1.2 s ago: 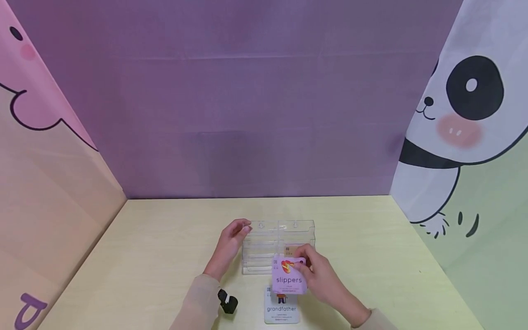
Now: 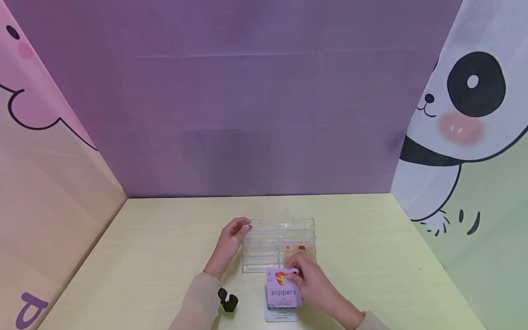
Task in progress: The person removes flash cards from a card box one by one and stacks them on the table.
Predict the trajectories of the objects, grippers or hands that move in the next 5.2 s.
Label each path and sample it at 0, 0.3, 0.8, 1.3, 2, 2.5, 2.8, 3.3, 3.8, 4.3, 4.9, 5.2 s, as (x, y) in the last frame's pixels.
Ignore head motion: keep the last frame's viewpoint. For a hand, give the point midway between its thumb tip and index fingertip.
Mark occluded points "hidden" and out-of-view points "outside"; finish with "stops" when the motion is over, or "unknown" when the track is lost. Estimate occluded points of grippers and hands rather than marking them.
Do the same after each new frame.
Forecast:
purple slippers flash card: (284, 288) (282, 293) (281, 299) stops
right hand: (279, 271) (278, 275) (277, 280) (279, 283) (277, 285) (278, 285) (278, 285) (278, 286) (283, 279) (286, 268) (292, 257) (294, 251)

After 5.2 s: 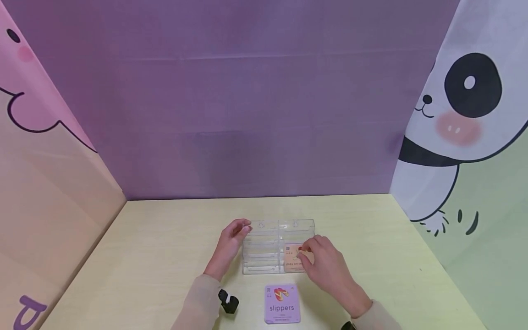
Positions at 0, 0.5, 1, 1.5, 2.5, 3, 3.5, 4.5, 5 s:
peach play on the slide flash card: (298, 258) (298, 258) (298, 258) (298, 258) (299, 258) (299, 258) (299, 257) (301, 249) (304, 246)
right hand: (294, 252) (295, 246) (295, 244) (295, 245) (295, 248) (295, 247) (295, 246) (298, 240) (299, 236)

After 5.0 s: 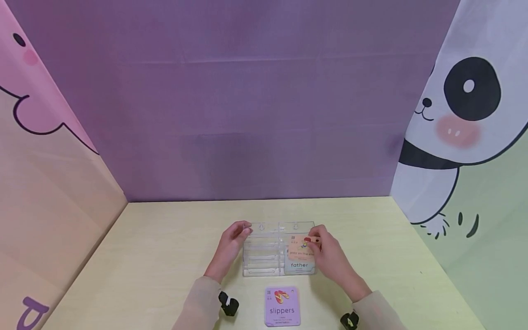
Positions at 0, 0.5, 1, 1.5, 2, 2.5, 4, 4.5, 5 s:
peach play on the slide flash card: (304, 248) (305, 249) (302, 252) (299, 255) (297, 259) (294, 263) (286, 283) (285, 287) (283, 294)
right hand: (300, 238) (300, 238) (299, 240) (295, 243) (294, 246) (291, 252) (282, 267) (282, 272) (279, 277)

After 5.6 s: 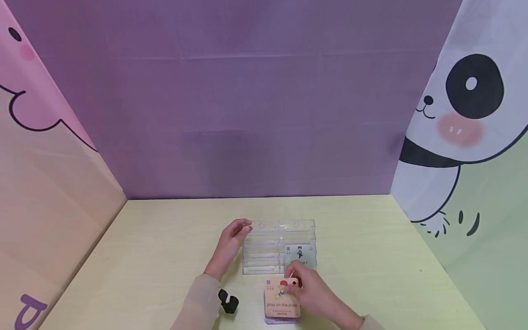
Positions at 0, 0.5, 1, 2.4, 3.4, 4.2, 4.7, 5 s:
right hand: (276, 281) (276, 283) (276, 286) (275, 288) (275, 290) (281, 276) (289, 262) (292, 256)

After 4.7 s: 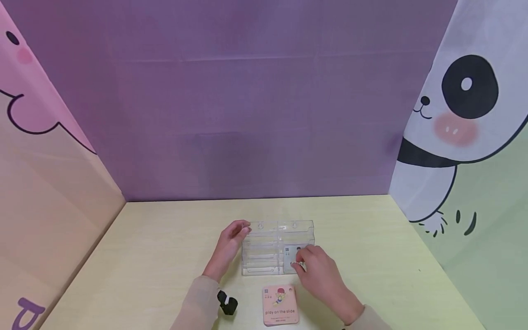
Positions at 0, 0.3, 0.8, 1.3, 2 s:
right hand: (288, 263) (291, 256) (295, 251) stops

